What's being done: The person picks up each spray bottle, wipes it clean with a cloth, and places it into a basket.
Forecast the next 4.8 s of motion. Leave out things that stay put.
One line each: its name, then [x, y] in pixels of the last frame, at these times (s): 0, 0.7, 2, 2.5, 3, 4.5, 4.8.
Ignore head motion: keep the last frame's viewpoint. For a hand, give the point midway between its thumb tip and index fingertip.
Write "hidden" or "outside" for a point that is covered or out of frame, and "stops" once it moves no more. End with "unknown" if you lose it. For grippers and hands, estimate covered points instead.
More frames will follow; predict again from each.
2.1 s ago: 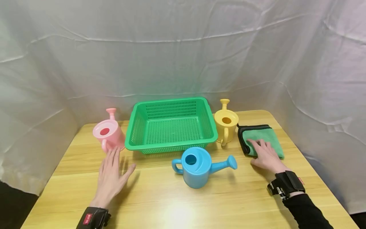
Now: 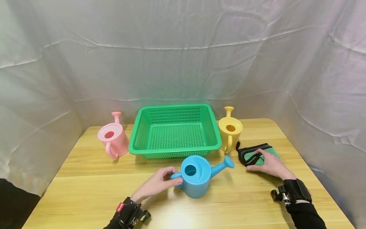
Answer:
blue watering can: [196, 176] [194, 179] [188, 151] [186, 146] [184, 145] [186, 144] [183, 142]
green cloth with black trim: [259, 156] [260, 159] [242, 140] [203, 134] [200, 135] [194, 141] [193, 150]
left hand: [182, 180] [191, 181] [168, 156] [173, 147] [175, 137] [178, 145] [173, 140]
right hand: [251, 160] [260, 169] [244, 139] [198, 139] [193, 143] [187, 155] [189, 165]

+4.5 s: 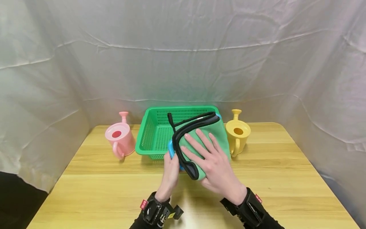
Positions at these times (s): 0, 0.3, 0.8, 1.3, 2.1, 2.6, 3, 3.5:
blue watering can: [193, 146] [190, 144] [192, 146] [189, 141] [187, 140] [185, 140] [185, 140] [185, 144]
green cloth with black trim: [202, 144] [201, 153] [202, 145] [202, 155] [201, 155] [199, 150] [201, 153] [202, 143]
left hand: [185, 147] [180, 142] [183, 142] [178, 140] [176, 140] stops
right hand: [194, 158] [196, 168] [197, 160] [199, 170] [197, 169] [192, 162] [199, 164] [195, 151]

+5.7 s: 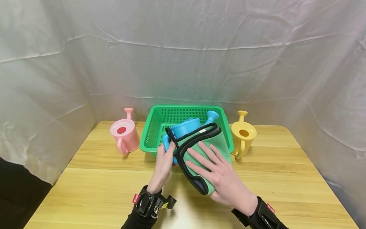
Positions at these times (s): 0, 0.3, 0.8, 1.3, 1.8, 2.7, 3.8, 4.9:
green cloth with black trim: [204, 156] [201, 148] [202, 156] [203, 157] [203, 158] [203, 156] [204, 155] [212, 147]
right hand: [201, 171] [196, 162] [200, 172] unknown

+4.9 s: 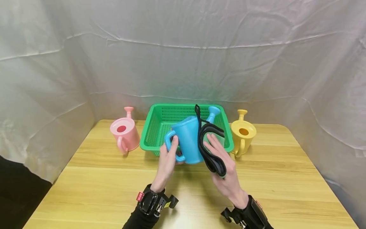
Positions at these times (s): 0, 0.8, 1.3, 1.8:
green cloth with black trim: [212, 146] [214, 145] [214, 141] [208, 153]
right hand: [206, 151] [207, 150] [207, 146] [196, 164]

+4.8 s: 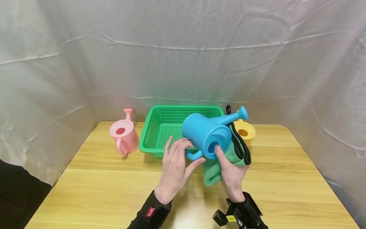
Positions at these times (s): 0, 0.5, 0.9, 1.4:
blue watering can: [206, 135] [206, 136] [200, 136] [185, 129]
left hand: [200, 152] [206, 159] [200, 160] [187, 152]
right hand: [226, 140] [227, 141] [223, 141] [234, 141]

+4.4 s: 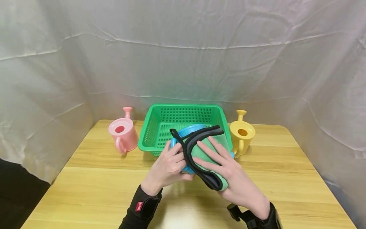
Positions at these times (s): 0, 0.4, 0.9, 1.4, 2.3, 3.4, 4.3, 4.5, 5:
green cloth with black trim: [208, 155] [209, 157] [211, 148] [208, 150] [206, 153] [207, 150] [214, 151] [214, 146] [219, 152]
right hand: [203, 167] [208, 169] [205, 155] [208, 159] [202, 163] [206, 156] [209, 157] [208, 150] [214, 157]

